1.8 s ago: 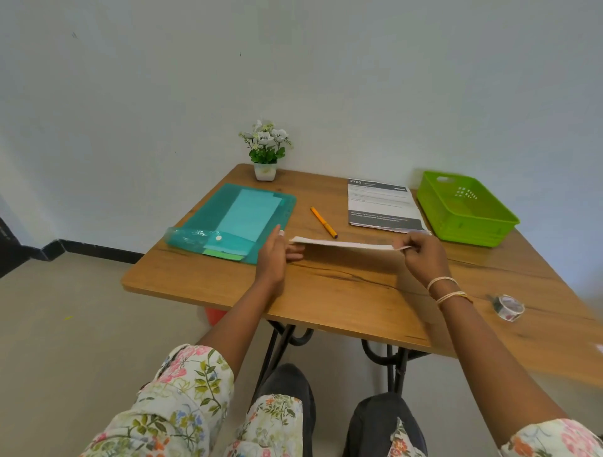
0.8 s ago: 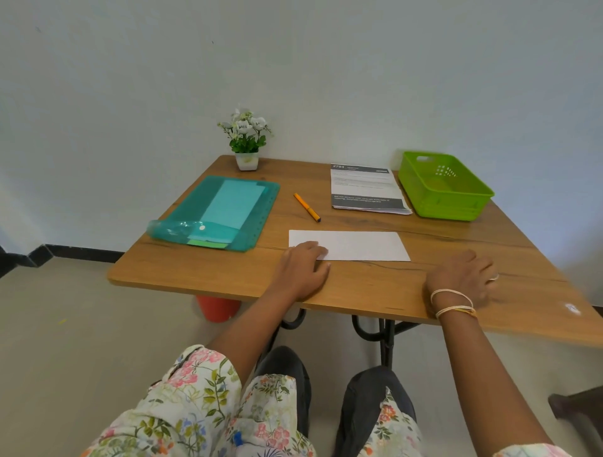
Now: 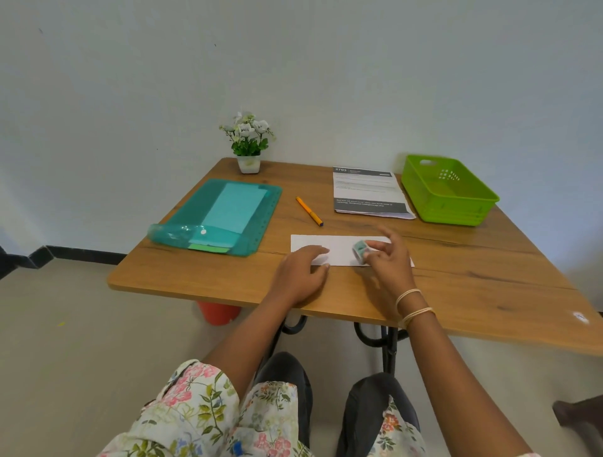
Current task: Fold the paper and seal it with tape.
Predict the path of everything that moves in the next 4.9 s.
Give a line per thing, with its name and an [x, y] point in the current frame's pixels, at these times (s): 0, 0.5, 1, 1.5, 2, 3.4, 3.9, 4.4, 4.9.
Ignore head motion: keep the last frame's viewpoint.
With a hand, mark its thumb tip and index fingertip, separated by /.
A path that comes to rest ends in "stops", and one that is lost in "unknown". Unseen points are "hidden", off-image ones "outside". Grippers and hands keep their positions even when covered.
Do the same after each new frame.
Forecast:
roll of stamp tape: [362, 251] [326, 256] [313, 249] [320, 256] [321, 254] [295, 218] [308, 219] [298, 220] [289, 221]
small teal stamp sticker: hidden hidden hidden hidden [334, 250] [348, 252] [348, 252] [349, 252] [365, 241]
left hand: [327, 263]/[327, 246] [324, 259]/[325, 249] [321, 253]/[319, 243] [322, 256]/[323, 243] [320, 254]/[320, 240] [302, 220]/[286, 204] [303, 221]/[309, 207] [300, 222]/[296, 226] [352, 231]/[363, 223]
right hand: [367, 253]/[377, 227] [335, 253]/[330, 230] [322, 249]/[313, 238] [331, 249]/[325, 248] [338, 249]/[335, 248] [351, 250]/[352, 245] [351, 251]/[351, 246] [351, 250]/[352, 245] [370, 244]/[369, 236]

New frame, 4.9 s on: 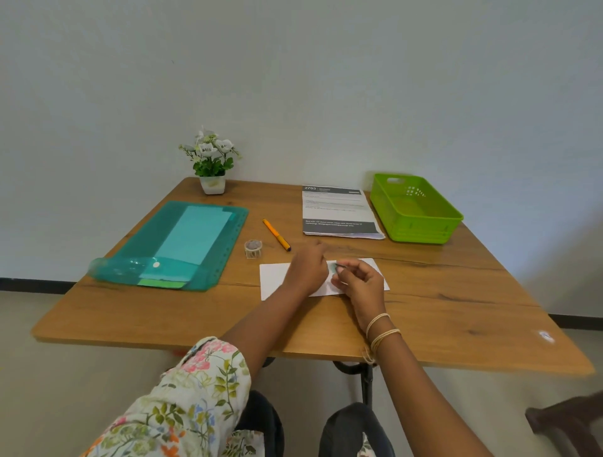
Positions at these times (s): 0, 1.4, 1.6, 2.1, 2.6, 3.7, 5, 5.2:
white envelope: [328, 279] [328, 279] [328, 279] [328, 279] [328, 279] [320, 242] [407, 205] [404, 207]
small teal stamp sticker: [334, 268] [366, 264] [366, 264] [366, 263] [366, 264] [284, 200] hidden hidden
left hand: [320, 257]/[331, 247] [348, 278]/[344, 261] [348, 278]/[344, 261] [348, 278]/[344, 261] [349, 278]/[344, 260] [307, 223]/[297, 226] [393, 214]/[395, 209] [380, 219]/[385, 214]
right hand: [338, 271]/[337, 263] [368, 263]/[370, 262] [371, 262]/[367, 264] [360, 259]/[362, 259] [364, 272]/[373, 254] [343, 253]/[345, 261] [422, 202]/[434, 205] [418, 201]/[438, 207]

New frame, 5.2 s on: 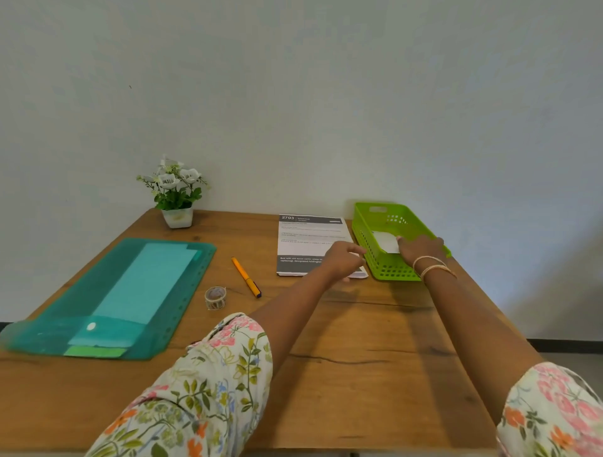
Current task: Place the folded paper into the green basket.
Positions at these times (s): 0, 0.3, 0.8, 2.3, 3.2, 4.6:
printed paper sheet with dark bands: [315, 244] [315, 244] [315, 247] [279, 333] [280, 329] [281, 341]
left hand: [361, 260]/[367, 253] [316, 276]/[329, 270] [274, 305]/[281, 291] [195, 285]/[237, 296] [218, 309]/[212, 289] [228, 333]/[231, 307]
right hand: [402, 236]/[424, 242] [357, 258]/[362, 254] [291, 277]/[298, 269] [352, 315]/[356, 324] [239, 347]/[246, 319] [275, 312]/[268, 312]

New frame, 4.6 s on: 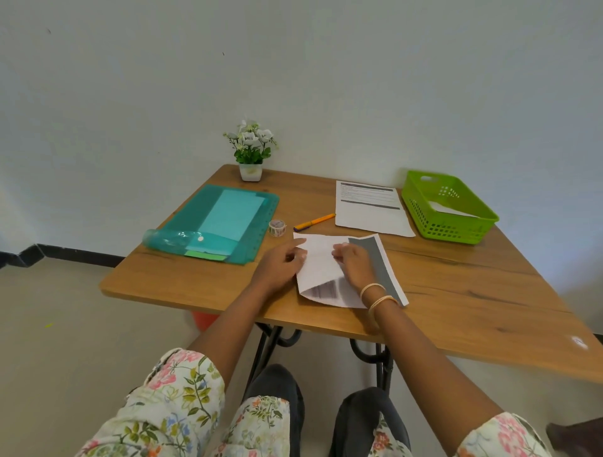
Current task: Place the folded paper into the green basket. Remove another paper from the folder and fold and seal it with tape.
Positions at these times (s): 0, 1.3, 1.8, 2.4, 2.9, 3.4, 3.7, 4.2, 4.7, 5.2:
printed paper sheet with dark bands: [341, 270] [337, 264] [333, 260] [346, 268] [336, 266] [340, 268] [335, 267] [345, 257] stops
left hand: [304, 255]/[305, 238] [312, 254]/[314, 246] [310, 250]/[307, 232] [327, 270]/[330, 250] [328, 271]/[330, 252] [313, 266]/[311, 246] [315, 267]/[311, 246] [247, 256]/[243, 233] [216, 261]/[196, 217] [163, 216]/[169, 210]
right hand: [340, 245]/[332, 247] [344, 275]/[344, 260] [328, 259]/[332, 275] [356, 268]/[359, 262] [341, 264]/[340, 250] [358, 276]/[373, 258] [331, 280]/[337, 256] [293, 257]/[296, 240] [222, 251]/[233, 228] [235, 254]/[221, 247]

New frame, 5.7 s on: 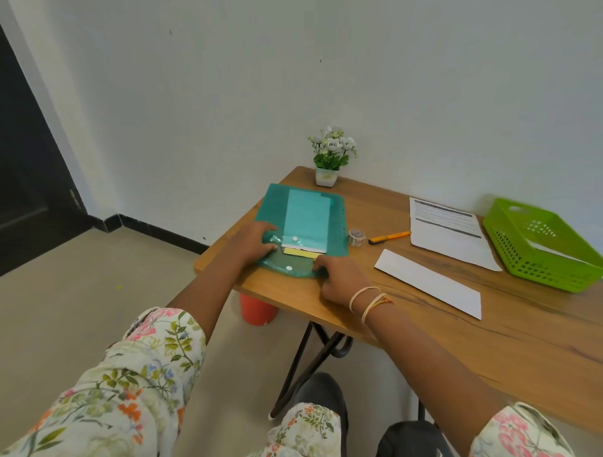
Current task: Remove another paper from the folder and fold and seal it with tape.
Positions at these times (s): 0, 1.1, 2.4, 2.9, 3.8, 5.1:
teal plastic folder: [301, 226] [303, 224] [305, 222] [316, 215] stops
white envelope: [306, 221] [307, 217] [347, 215] [383, 188] [339, 250] [347, 245]
left hand: [274, 245]/[274, 226] [268, 228]/[263, 240] [279, 232]/[267, 248] [289, 246]/[284, 215] [326, 251]/[304, 224] [374, 291]/[370, 269]
right hand: [326, 283]/[315, 269] [302, 243]/[308, 246] [386, 173]/[380, 167] [452, 151]/[450, 137] [376, 292]/[361, 290] [418, 285]/[437, 271]

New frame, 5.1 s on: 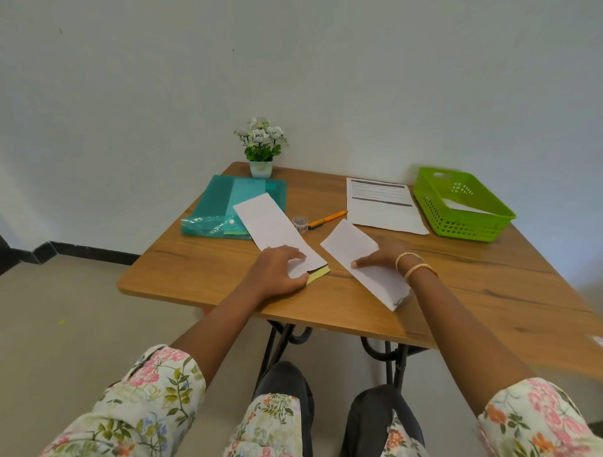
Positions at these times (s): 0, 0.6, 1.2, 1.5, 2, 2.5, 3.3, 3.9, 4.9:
printed paper sheet with dark bands: [366, 263] [366, 290] [356, 286] [354, 283] [335, 293] [323, 278] [314, 271] [312, 266] hidden
white envelope: [279, 234] [274, 234] [269, 232] [271, 231] [276, 230] [281, 229] [284, 233] [278, 231] [308, 221]
left hand: [309, 274]/[305, 254] [297, 258]/[299, 255] [296, 256]/[295, 254] [293, 260]/[297, 249] [305, 259]/[305, 252] [305, 259]/[306, 251] [306, 263]/[309, 256] [305, 260]/[306, 254] [314, 265]/[318, 250]
right hand: [350, 261]/[369, 244] [350, 284]/[352, 276] [338, 274]/[344, 260] [337, 271]/[345, 259] [313, 273]/[325, 263] [326, 280]/[338, 277] [314, 276]/[322, 267] [310, 275]/[318, 259] [334, 253]/[330, 240]

